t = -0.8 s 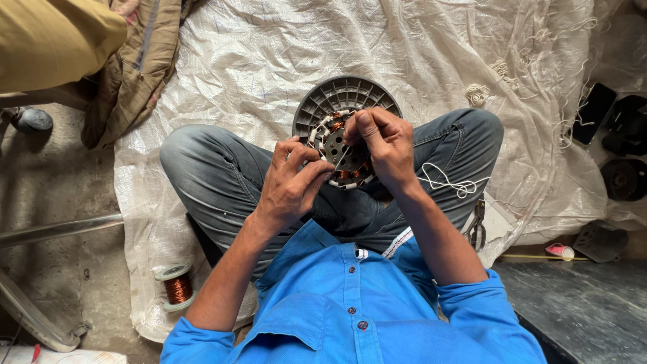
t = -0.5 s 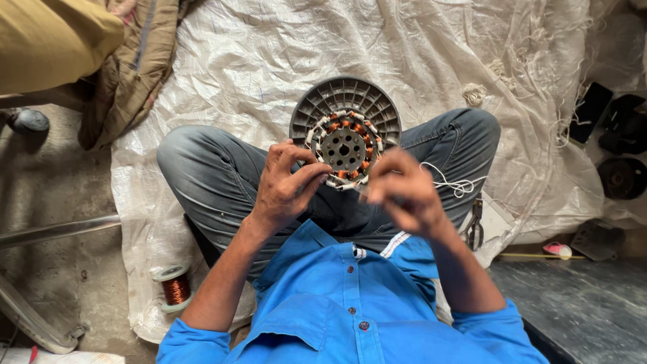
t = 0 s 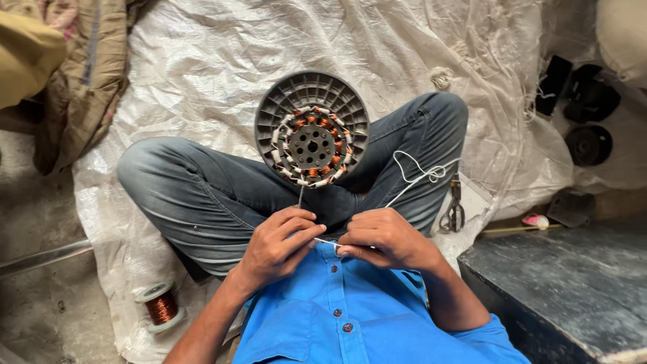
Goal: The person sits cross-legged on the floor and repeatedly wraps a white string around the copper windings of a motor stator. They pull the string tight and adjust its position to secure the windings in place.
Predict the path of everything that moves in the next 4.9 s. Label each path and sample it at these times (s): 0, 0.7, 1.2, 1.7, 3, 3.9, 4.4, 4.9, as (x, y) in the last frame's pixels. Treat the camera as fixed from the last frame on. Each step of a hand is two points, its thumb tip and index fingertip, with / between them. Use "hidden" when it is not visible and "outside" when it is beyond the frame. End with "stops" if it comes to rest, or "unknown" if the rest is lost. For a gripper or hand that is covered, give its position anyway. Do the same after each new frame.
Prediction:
white string: (417, 179) (389, 183) (248, 179) (200, 197) (200, 189) (186, 188) (198, 181) (193, 186)
left hand: (317, 245)/(325, 229) (319, 276)/(318, 242) (185, 207)/(158, 185) (14, 199)/(19, 200) (102, 164)/(93, 162) (309, 232)/(307, 202) (133, 165)/(83, 148) (279, 240)/(271, 235)
right hand: (340, 254)/(343, 245) (327, 265)/(330, 254) (387, 180)/(386, 180) (359, 193)/(361, 185) (370, 183)/(375, 176) (322, 216)/(326, 205) (382, 190)/(387, 179) (353, 207)/(353, 193)

